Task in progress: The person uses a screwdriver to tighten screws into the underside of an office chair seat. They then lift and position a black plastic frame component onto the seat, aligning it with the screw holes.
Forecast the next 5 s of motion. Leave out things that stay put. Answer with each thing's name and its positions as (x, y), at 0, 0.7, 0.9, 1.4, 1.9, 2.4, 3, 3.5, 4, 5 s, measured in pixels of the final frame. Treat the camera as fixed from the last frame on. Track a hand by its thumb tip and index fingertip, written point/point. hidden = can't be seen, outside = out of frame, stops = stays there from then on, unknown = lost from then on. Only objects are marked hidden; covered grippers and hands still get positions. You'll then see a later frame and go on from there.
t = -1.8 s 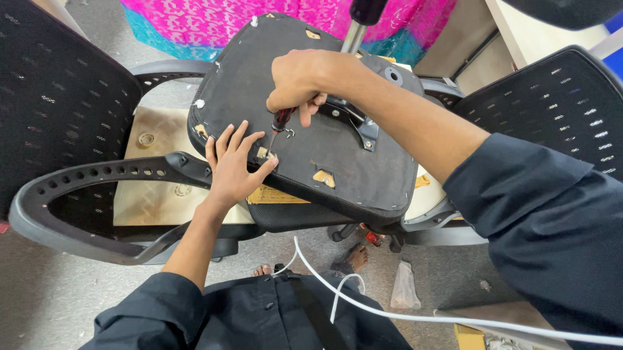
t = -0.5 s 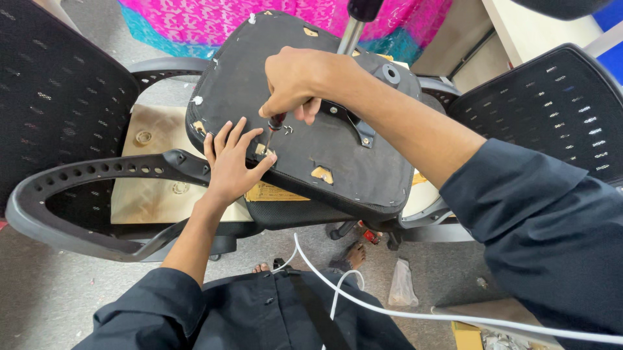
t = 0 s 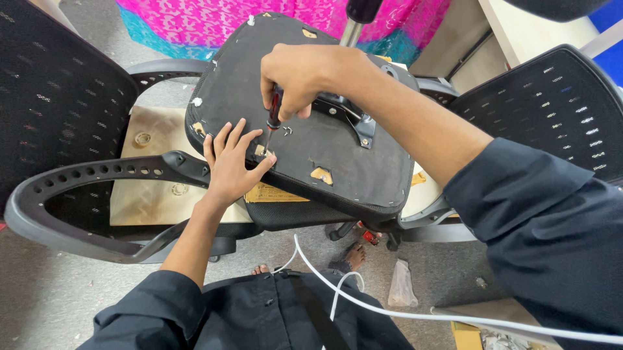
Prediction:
screwdriver with red and black handle: (274, 119) (274, 123) (271, 123) (270, 135) (274, 128) (274, 122) (273, 127) (277, 121) (271, 127) (284, 141)
right hand: (289, 115)/(277, 106) (277, 107)/(290, 108) (269, 119)/(263, 103) (283, 124)/(284, 125) (279, 121)/(287, 119) (289, 111)/(274, 111) (278, 117)/(291, 122) (289, 130)/(289, 110) (286, 122)/(280, 116) (293, 139)/(314, 143)

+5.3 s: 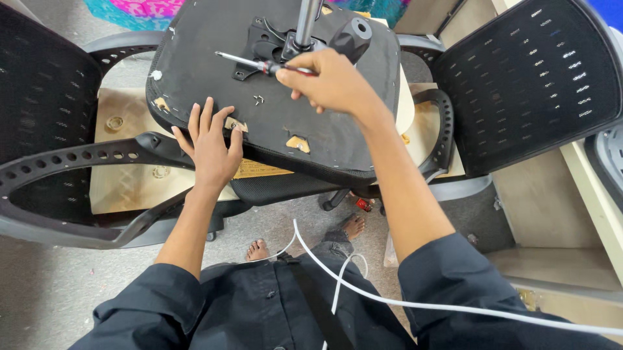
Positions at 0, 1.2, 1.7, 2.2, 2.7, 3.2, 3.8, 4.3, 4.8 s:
screwdriver with red and black handle: (267, 67) (361, 118) (420, 146) (414, 155) (400, 159) (406, 158) (433, 155) (459, 166) (474, 158)
black plastic armrest frame with holes: (446, 131) (446, 131) (446, 131) (474, 116) (462, 120) (462, 116) (502, 109) (605, 100) outside
left hand: (240, 131)/(231, 110) (308, 125)/(310, 116) (378, 148)/(378, 138) (333, 171)/(314, 158) (322, 172)/(303, 156) (321, 170)/(304, 159) (353, 170)/(327, 163) (393, 175)/(373, 177) (406, 175)/(388, 166)
right hand: (284, 79)/(287, 78) (365, 128)/(360, 137) (401, 150)/(410, 159) (397, 160)/(399, 162) (388, 163)/(389, 169) (390, 153)/(393, 164) (414, 149)/(418, 156) (444, 162)/(438, 160) (454, 163)/(447, 156)

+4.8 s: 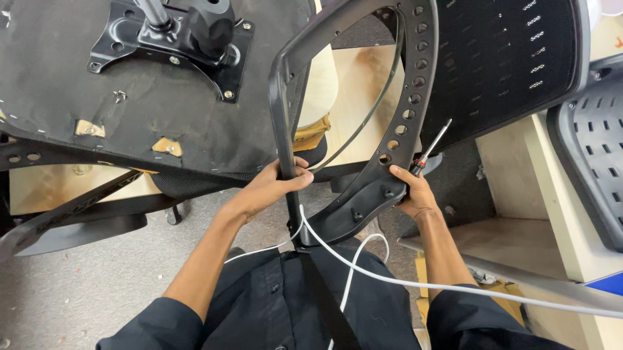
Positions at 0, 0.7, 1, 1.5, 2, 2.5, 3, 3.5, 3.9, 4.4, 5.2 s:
screwdriver with red and black handle: (421, 163) (401, 147) (371, 131) (328, 109) (310, 127) (309, 120) (305, 119) (302, 115) (300, 115) (302, 115) (307, 115)
black plastic armrest frame with holes: (414, 99) (358, 103) (317, 93) (256, 81) (212, 62) (208, 60) (204, 66) (208, 66) (206, 67) (212, 63) (214, 69)
left hand: (310, 180)/(305, 167) (241, 149)/(238, 144) (208, 158)/(204, 152) (168, 167)/(162, 165) (140, 149)/(137, 162) (146, 155)/(147, 165) (145, 164)/(154, 164) (143, 162)/(78, 169) (155, 152)/(149, 140) (112, 154)/(121, 150) (93, 155)/(126, 150)
right hand: (394, 168)/(395, 159) (369, 158)/(367, 145) (343, 144)/(336, 129) (302, 118)/(297, 112) (289, 134)/(289, 137) (286, 140)/(287, 126) (285, 140)/(284, 131) (288, 133)/(293, 127) (288, 132)/(296, 132) (291, 130)/(299, 142) (296, 132)/(302, 143)

